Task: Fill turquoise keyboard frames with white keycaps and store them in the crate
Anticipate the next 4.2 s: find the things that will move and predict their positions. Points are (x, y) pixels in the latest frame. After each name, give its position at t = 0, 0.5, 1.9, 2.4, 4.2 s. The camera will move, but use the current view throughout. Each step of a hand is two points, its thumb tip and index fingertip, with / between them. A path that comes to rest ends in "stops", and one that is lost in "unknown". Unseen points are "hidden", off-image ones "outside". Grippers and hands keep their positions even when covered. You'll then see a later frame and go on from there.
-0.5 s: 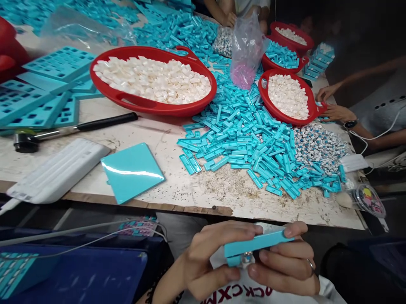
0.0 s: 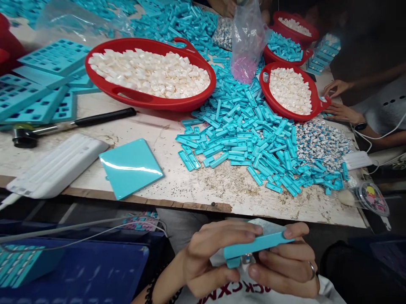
turquoise keyboard frame: (257, 245) (247, 228) (223, 197) (227, 195) (220, 202)
left hand: (239, 279)/(258, 240) (247, 254)/(249, 220) (223, 166)/(222, 167) (224, 167)/(223, 168) (212, 165)/(216, 171)
right hand: (259, 260)/(253, 262) (248, 239)/(239, 241) (224, 174)/(216, 164) (269, 139)/(262, 139) (275, 142)/(273, 137)

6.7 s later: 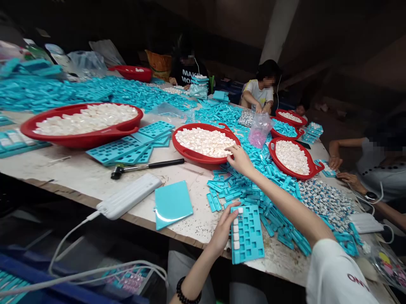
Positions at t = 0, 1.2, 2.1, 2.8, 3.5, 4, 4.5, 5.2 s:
turquoise keyboard frame: (247, 233) hidden (234, 224) stops
white keycap: hidden hidden (238, 208) (237, 207) (244, 202) (248, 198) (244, 201) (239, 205)
right hand: (229, 155)/(225, 151) (220, 141)/(219, 139) (244, 210)/(236, 207) (238, 209)/(233, 209) (242, 199)/(238, 200) (249, 197)/(246, 190) (250, 196)/(245, 193) (241, 207)/(235, 201)

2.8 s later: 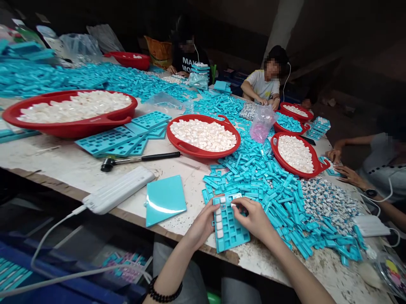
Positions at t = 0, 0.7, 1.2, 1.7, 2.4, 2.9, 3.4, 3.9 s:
white keycap: (233, 205) (240, 200) (245, 196) (241, 199) (235, 204) (235, 205) (228, 209) (227, 203)
left hand: (222, 204)/(223, 193) (229, 210)/(226, 197) (223, 205)/(225, 195) (221, 204)/(223, 193) (221, 204)/(222, 192) (223, 205)/(225, 194) (223, 206)/(225, 198) (227, 210)/(228, 200)
right hand: (234, 208)/(229, 207) (238, 197)/(234, 198) (247, 195)/(244, 188) (247, 194)/(242, 191) (237, 206)/(231, 199) (236, 205)/(234, 203) (230, 213)/(227, 209) (229, 214)/(224, 210)

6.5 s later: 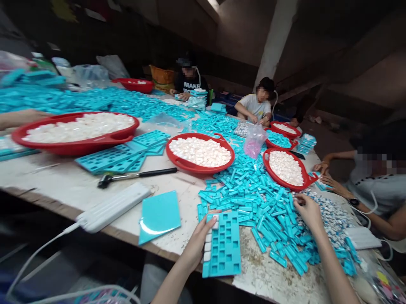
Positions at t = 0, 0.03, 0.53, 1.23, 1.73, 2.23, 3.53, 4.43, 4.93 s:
white keycap: (216, 217) (215, 218) (212, 218) (207, 219) (215, 216) (218, 217) (220, 217) (214, 216) (218, 212)
small blue and white key switch: hidden hidden (261, 203) (247, 214) (240, 218) (219, 229) hidden hidden hidden
right hand: (294, 201)/(292, 198) (294, 200)/(293, 197) (263, 203)/(261, 202) (249, 214)/(246, 214) (242, 220)/(241, 216) (222, 235)/(217, 232) (222, 234)/(215, 231) (207, 154)/(210, 152) (231, 185)/(228, 181)

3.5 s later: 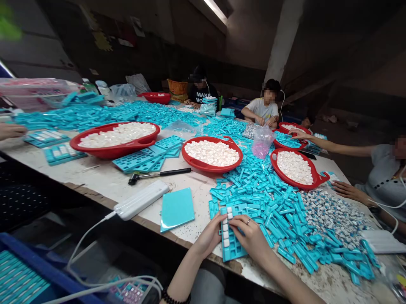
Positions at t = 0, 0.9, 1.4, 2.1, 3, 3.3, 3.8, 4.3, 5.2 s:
white keycap: hidden hidden (240, 180) (240, 204) (232, 220) (232, 220) hidden hidden hidden
left hand: (228, 214)/(227, 214) (222, 211)/(224, 209) (225, 209)/(230, 208) (229, 214)/(230, 206) (230, 217)/(230, 205) (235, 219)/(232, 203) (235, 220)/(231, 206) (227, 219)/(222, 212) (228, 219)/(224, 212)
right hand: (232, 226)/(225, 223) (217, 154)/(219, 152) (239, 180)/(236, 177) (242, 205)/(239, 204) (232, 223)/(230, 218) (234, 222)/(230, 218) (235, 223)/(230, 221) (233, 229)/(227, 210) (234, 229)/(226, 213)

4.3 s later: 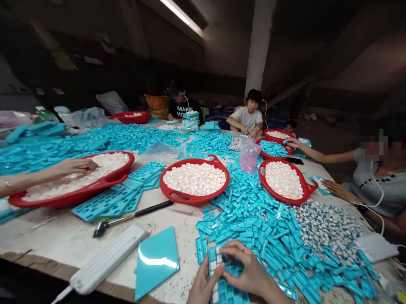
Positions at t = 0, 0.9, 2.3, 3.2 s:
turquoise keyboard frame: (228, 279) (228, 273) (229, 273) (232, 271)
right hand: (227, 273)/(218, 252) (228, 272)/(217, 256) (230, 272)/(220, 258) (294, 205)/(295, 208)

